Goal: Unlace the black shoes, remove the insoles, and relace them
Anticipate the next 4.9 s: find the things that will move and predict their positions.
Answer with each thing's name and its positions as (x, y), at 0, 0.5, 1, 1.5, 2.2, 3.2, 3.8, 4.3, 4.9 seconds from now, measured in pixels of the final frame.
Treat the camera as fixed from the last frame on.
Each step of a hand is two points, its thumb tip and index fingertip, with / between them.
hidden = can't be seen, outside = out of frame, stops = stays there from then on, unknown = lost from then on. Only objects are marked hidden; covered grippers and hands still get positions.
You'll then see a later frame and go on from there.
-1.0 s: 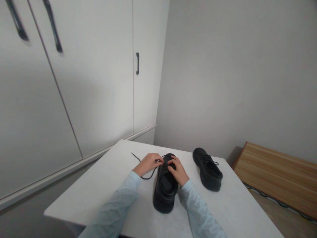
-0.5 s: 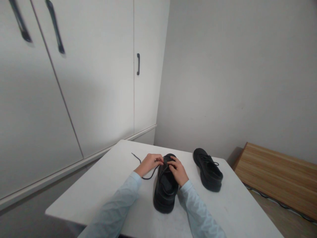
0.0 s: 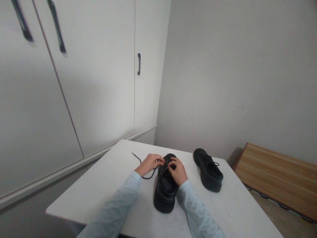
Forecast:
black shoelace: (165, 163) (162, 161) (162, 162) (163, 162) (168, 162) (174, 163) (174, 164) (175, 164) (180, 165)
left hand: (163, 164)/(164, 164) (156, 158)/(155, 157) (152, 148)/(154, 149) (159, 154)/(159, 157) (162, 157)/(163, 158) (169, 174)/(169, 159) (169, 174)/(170, 159) (169, 174)/(171, 158) (176, 169)/(181, 167)
right hand: (169, 167)/(167, 167) (170, 165)/(168, 167) (172, 163)/(171, 165) (176, 161)/(174, 163) (192, 153)/(190, 155) (204, 151)/(202, 154) (197, 153)/(195, 153) (199, 152)/(198, 152) (186, 155)/(187, 158)

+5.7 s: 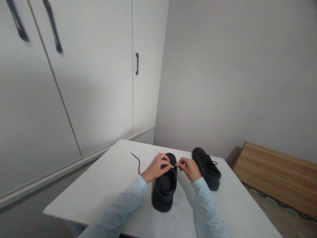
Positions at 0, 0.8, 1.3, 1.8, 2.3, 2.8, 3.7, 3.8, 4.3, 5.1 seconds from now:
black shoelace: (175, 166) (175, 166) (174, 164) (172, 163) (171, 162) (168, 162) (161, 162) stops
left hand: (172, 166)/(174, 168) (172, 167)/(174, 167) (171, 168)/(173, 166) (172, 170)/(173, 169) (170, 162)/(170, 164) (163, 152)/(163, 155) (156, 147)/(157, 150) (155, 146)/(155, 149) (149, 143)/(150, 145) (159, 156)/(161, 152)
right hand: (177, 162)/(179, 168) (176, 163)/(178, 168) (175, 162)/(175, 164) (174, 163)/(174, 162) (172, 163)/(173, 160) (170, 172)/(170, 159) (171, 174)/(170, 159) (171, 175)/(170, 159) (171, 175)/(169, 159) (170, 173)/(170, 161)

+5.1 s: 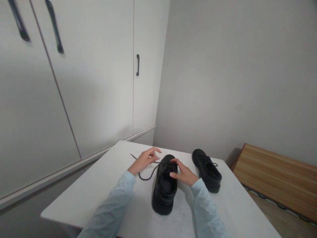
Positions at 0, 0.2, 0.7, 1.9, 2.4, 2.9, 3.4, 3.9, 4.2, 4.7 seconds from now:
black shoelace: (161, 164) (162, 165) (163, 165) (163, 164) (164, 166) (169, 165) (171, 166) (170, 168) stops
left hand: (159, 157)/(161, 154) (162, 165)/(160, 167) (163, 169)/(162, 167) (164, 159)/(164, 159) (167, 176)/(167, 161) (166, 175)/(168, 161) (166, 175)/(169, 162) (165, 175)/(168, 163) (165, 176)/(168, 163) (163, 163)/(164, 157)
right hand: (170, 175)/(171, 162) (170, 171)/(170, 163) (167, 175)/(165, 172) (165, 170)/(165, 172) (166, 171)/(167, 173) (179, 161)/(180, 165) (185, 155)/(186, 160) (186, 155)/(187, 161) (186, 158)/(187, 163) (183, 180)/(184, 182)

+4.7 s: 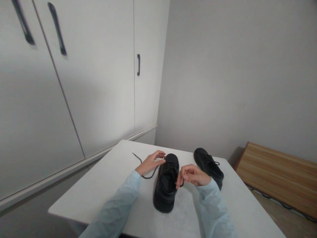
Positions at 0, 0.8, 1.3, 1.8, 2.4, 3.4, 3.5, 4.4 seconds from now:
black shoelace: (169, 167) (161, 164) (158, 166) (165, 161) (171, 163) (175, 166) stops
left hand: (165, 161)/(165, 155) (139, 155)/(133, 154) (151, 151)/(151, 152) (166, 157)/(166, 157) (170, 161)/(171, 159) (170, 161)/(173, 163) (171, 162)/(173, 164) (174, 167)/(175, 168)
right hand: (184, 177)/(186, 180) (181, 160)/(182, 163) (180, 159)/(180, 158) (175, 160)/(174, 155) (175, 160)/(174, 162) (180, 164)/(181, 165) (180, 164)/(181, 165) (176, 167)/(181, 169)

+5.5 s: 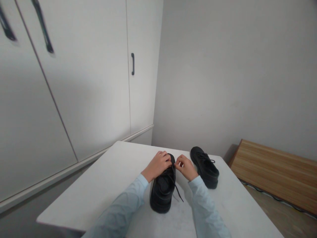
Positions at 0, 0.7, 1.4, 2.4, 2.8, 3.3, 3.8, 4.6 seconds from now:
black shoelace: (173, 166) (168, 164) (168, 164) (162, 162) (162, 163) (163, 165) stops
left hand: (172, 166)/(170, 166) (163, 155)/(164, 157) (156, 148)/(156, 151) (132, 138)/(132, 140) (147, 145)/(147, 146) (161, 165)/(160, 165) (163, 165)/(163, 166) (162, 167)/(165, 163)
right hand: (175, 164)/(176, 167) (172, 159)/(173, 162) (174, 159)/(177, 164) (173, 161)/(174, 160) (172, 161)/(171, 165) (169, 162)/(167, 166) (170, 163)/(166, 167) (168, 165)/(164, 168)

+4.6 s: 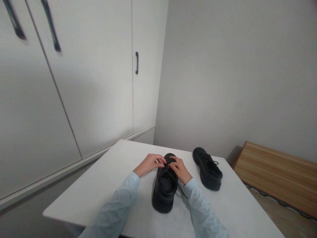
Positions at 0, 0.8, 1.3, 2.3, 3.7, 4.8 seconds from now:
black shoelace: (166, 165) (167, 165) (168, 164) (175, 163) (174, 166) (173, 166)
left hand: (164, 166)/(167, 163) (165, 166)/(167, 164) (168, 175)/(170, 157) (167, 174)/(171, 159) (168, 173)/(171, 159) (174, 173)/(174, 170)
right hand: (170, 164)/(166, 168) (169, 166)/(167, 168) (172, 162)/(171, 166) (201, 151)/(199, 154) (177, 162)/(178, 167) (172, 167)/(174, 167)

